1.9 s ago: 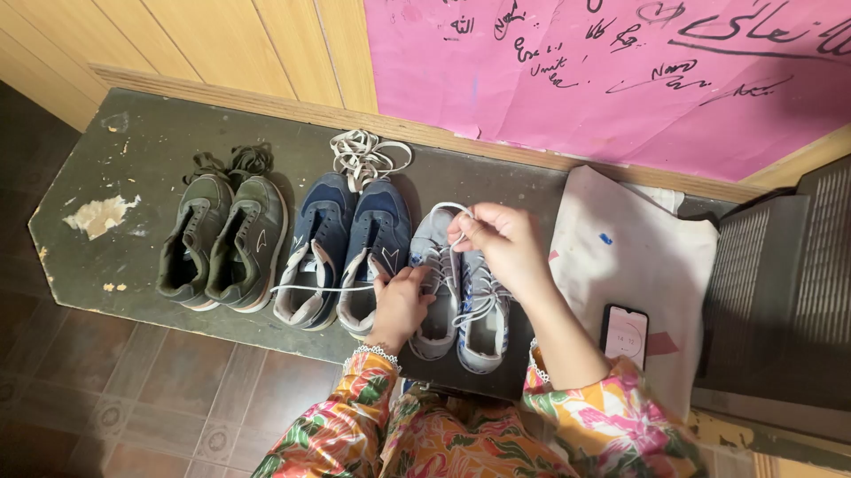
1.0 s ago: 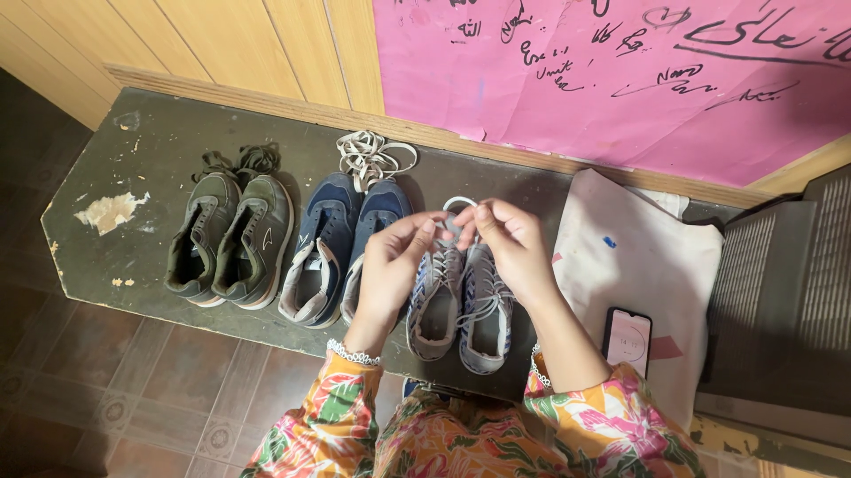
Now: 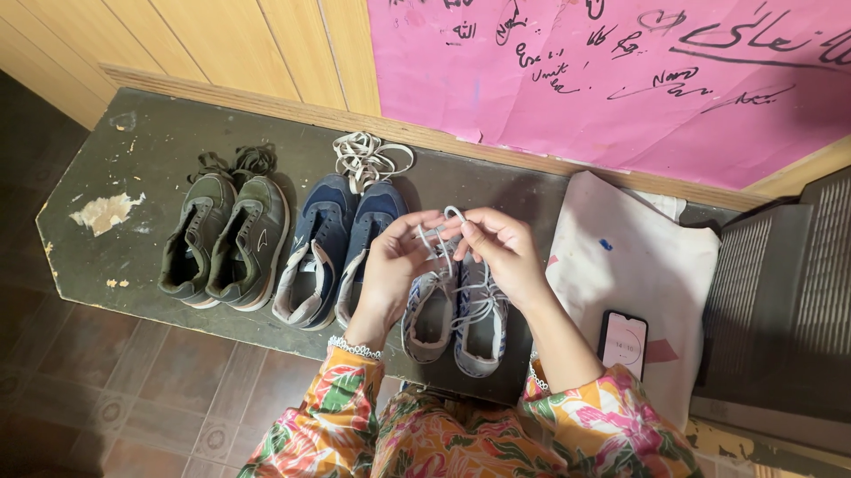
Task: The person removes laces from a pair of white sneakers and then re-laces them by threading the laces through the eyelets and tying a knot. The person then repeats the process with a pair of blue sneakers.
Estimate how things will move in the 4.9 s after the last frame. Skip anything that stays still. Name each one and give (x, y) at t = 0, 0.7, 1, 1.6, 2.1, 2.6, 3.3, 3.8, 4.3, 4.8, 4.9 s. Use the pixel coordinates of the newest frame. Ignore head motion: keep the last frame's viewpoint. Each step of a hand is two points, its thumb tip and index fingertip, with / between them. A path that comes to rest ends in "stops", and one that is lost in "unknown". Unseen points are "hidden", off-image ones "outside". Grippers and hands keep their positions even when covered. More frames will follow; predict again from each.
light grey shoelace: (444, 244) (437, 243) (436, 250) (435, 252) (434, 256) (426, 255) (420, 251) (432, 254) (430, 265) (428, 275) (428, 275)
left hand: (428, 248)/(435, 215) (444, 255)/(428, 221) (439, 264)/(416, 207) (411, 263)/(426, 233) (441, 279)/(438, 253) (429, 262)/(424, 254) (362, 251)/(352, 237) (410, 262)/(414, 242) (399, 262)/(390, 266) (414, 278)/(399, 268) (418, 287)/(408, 277)
right hand: (465, 225)/(451, 225) (443, 243)/(436, 241) (438, 242)/(438, 250) (446, 244)/(451, 232) (446, 243)/(450, 245) (430, 250)/(438, 251) (469, 264)/(481, 245) (455, 266)/(449, 249) (479, 265)/(481, 260) (453, 279)/(451, 267) (444, 279)/(442, 268)

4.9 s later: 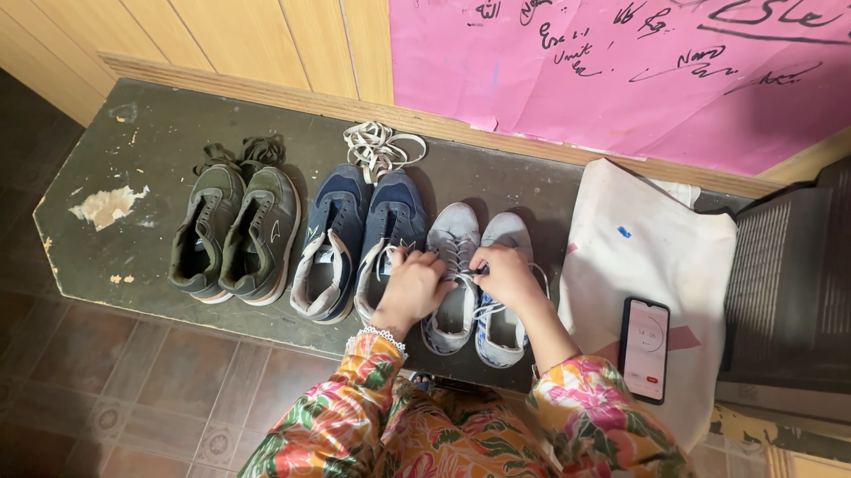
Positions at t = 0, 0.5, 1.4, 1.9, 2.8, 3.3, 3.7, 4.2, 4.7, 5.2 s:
light grey shoelace: (460, 272) (457, 278) (462, 265) (458, 258) (453, 246) (451, 253) (457, 266) (462, 261) (460, 268) (459, 272)
left hand: (452, 285)/(440, 275) (438, 284)/(432, 279) (447, 236)/(460, 249) (454, 245)/(460, 240) (447, 271)/(456, 239) (451, 273)/(438, 238) (452, 277)/(460, 257) (448, 253)/(449, 250) (420, 255)/(412, 260) (410, 267)/(400, 271)
right hand: (476, 277)/(473, 265) (491, 275)/(489, 270) (478, 238)/(459, 243) (464, 241)/(455, 238) (455, 261)/(449, 258) (466, 282)/(456, 274) (464, 259)/(459, 252) (469, 267)/(470, 244) (494, 265)/(493, 243) (505, 269)/(509, 251)

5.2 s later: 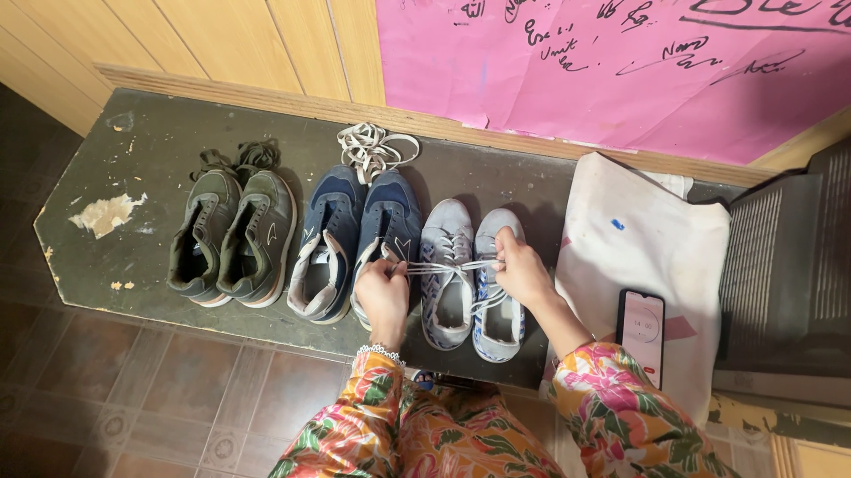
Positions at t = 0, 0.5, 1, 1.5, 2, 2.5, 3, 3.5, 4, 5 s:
light grey shoelace: (453, 268) (452, 268) (451, 267) (452, 266) (450, 266) (454, 265) (452, 263) (450, 289) stops
left hand: (404, 264)/(394, 269) (397, 257)/(388, 265) (389, 249)/(398, 260) (388, 248)/(397, 259) (398, 251)/(382, 251) (440, 291)/(431, 271) (444, 278)/(440, 264) (413, 266)/(415, 255) (409, 254)/(409, 243) (324, 205)/(320, 188)
right hand: (500, 264)/(503, 246) (487, 259)/(490, 244) (485, 247)/(499, 228) (495, 253)/(509, 236) (491, 248)/(497, 230) (473, 268)/(465, 248) (473, 267)/(462, 247) (452, 271)/(446, 261) (457, 243)/(454, 237) (382, 189)/(378, 181)

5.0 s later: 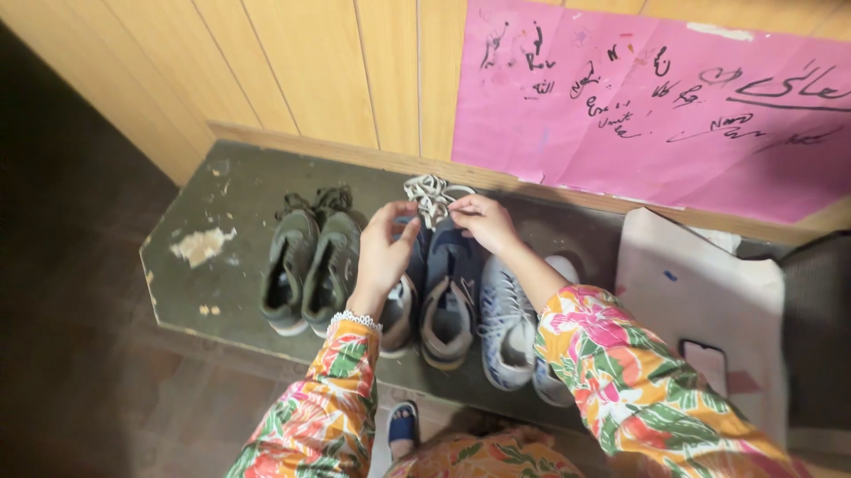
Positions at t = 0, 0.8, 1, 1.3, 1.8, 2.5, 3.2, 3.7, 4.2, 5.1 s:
flat white shoelace: (431, 200) (431, 200) (436, 173) (416, 169) (456, 141) (477, 138) (457, 172) (455, 147) (466, 167) (472, 223)
flat white shoelace: (431, 191) (431, 191) (434, 167) (421, 184) (436, 178) stops
left hand: (416, 221)/(413, 207) (395, 199)/(396, 186) (398, 197)/(400, 184) (418, 194)/(401, 157) (432, 167)/(426, 169) (325, 146)/(341, 159) (473, 191)/(469, 169) (366, 152)/(381, 160) (448, 204)/(422, 172) (402, 224)/(408, 229)
right hand: (454, 215)/(451, 208) (441, 205)/(433, 190) (441, 178)/(438, 168) (425, 157)/(417, 139) (491, 121)/(492, 111) (625, 97)/(606, 132) (453, 150)/(463, 164) (525, 143)/(528, 157) (497, 179)/(501, 198) (527, 241)/(529, 248)

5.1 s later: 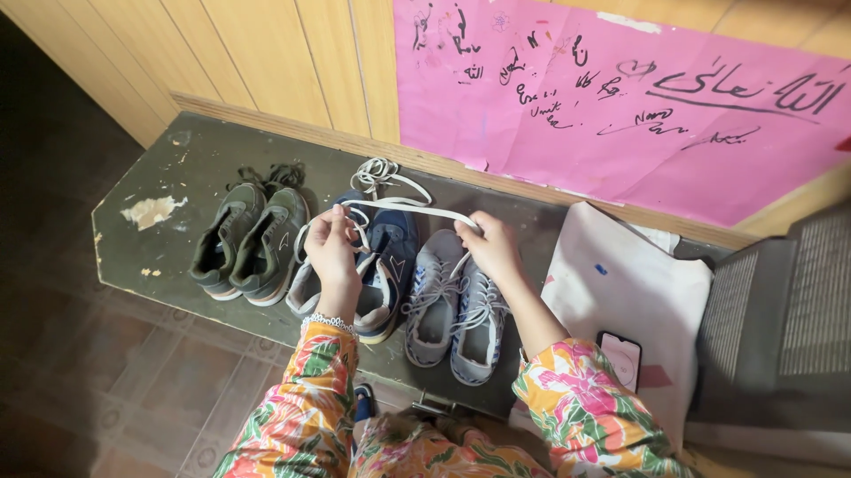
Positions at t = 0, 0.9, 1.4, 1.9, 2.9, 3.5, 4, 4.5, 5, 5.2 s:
flat white shoelace: (406, 208) (385, 190) (373, 222) (373, 223) (372, 219) (372, 217) (368, 218) stops
left hand: (337, 208)/(345, 214) (300, 180)/(309, 185) (395, 242)/(387, 241) (406, 253)/(402, 237) (402, 243)/(398, 231) (401, 244)/(403, 237) (402, 236)/(396, 230) (374, 227)/(380, 227) (307, 214)/(314, 210) (323, 210)/(322, 211)
right hand: (458, 225)/(463, 232) (467, 198)/(445, 229) (422, 231)/(423, 224) (420, 230)/(424, 223) (413, 233)/(422, 223) (412, 234)/(421, 224) (414, 238)/(428, 225) (410, 238)/(432, 220) (413, 236)/(427, 223) (411, 236)/(425, 223)

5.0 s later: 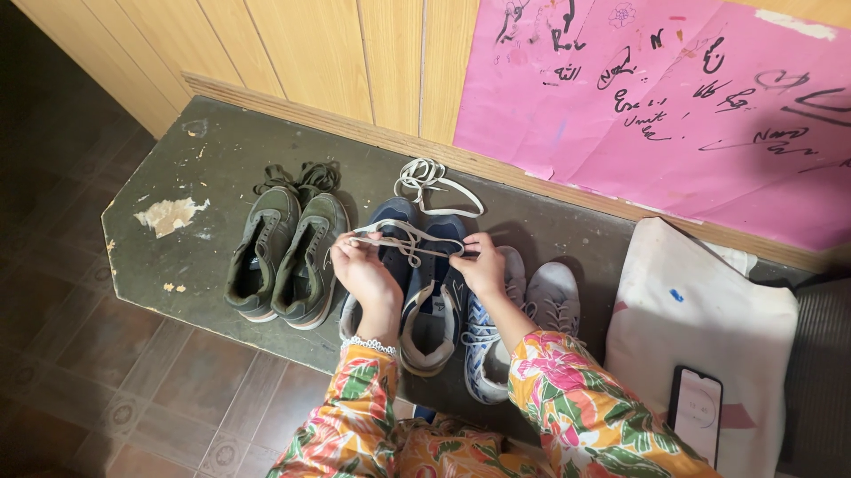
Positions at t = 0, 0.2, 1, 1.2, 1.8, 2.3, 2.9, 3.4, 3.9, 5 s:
flat white shoelace: (406, 240) (404, 239) (403, 238) (405, 237) (409, 242) (408, 242) (391, 235) (403, 235) (408, 219) (409, 217)
left hand: (345, 241)/(354, 238) (363, 237)/(361, 236) (443, 260)/(444, 255) (444, 260)/(445, 258) (401, 265)/(408, 248) (375, 249)/(377, 243) (419, 247)/(420, 226) (428, 240)/(424, 237) (386, 216)/(382, 212) (408, 194)/(421, 199)
right hand: (453, 258)/(468, 242) (451, 257)/(465, 243) (449, 258)/(466, 243) (450, 257)/(466, 244) (451, 259)/(465, 246) (453, 258)/(464, 243) (452, 228)/(450, 228) (438, 215)/(436, 227) (441, 216)/(432, 224) (415, 217)/(418, 201)

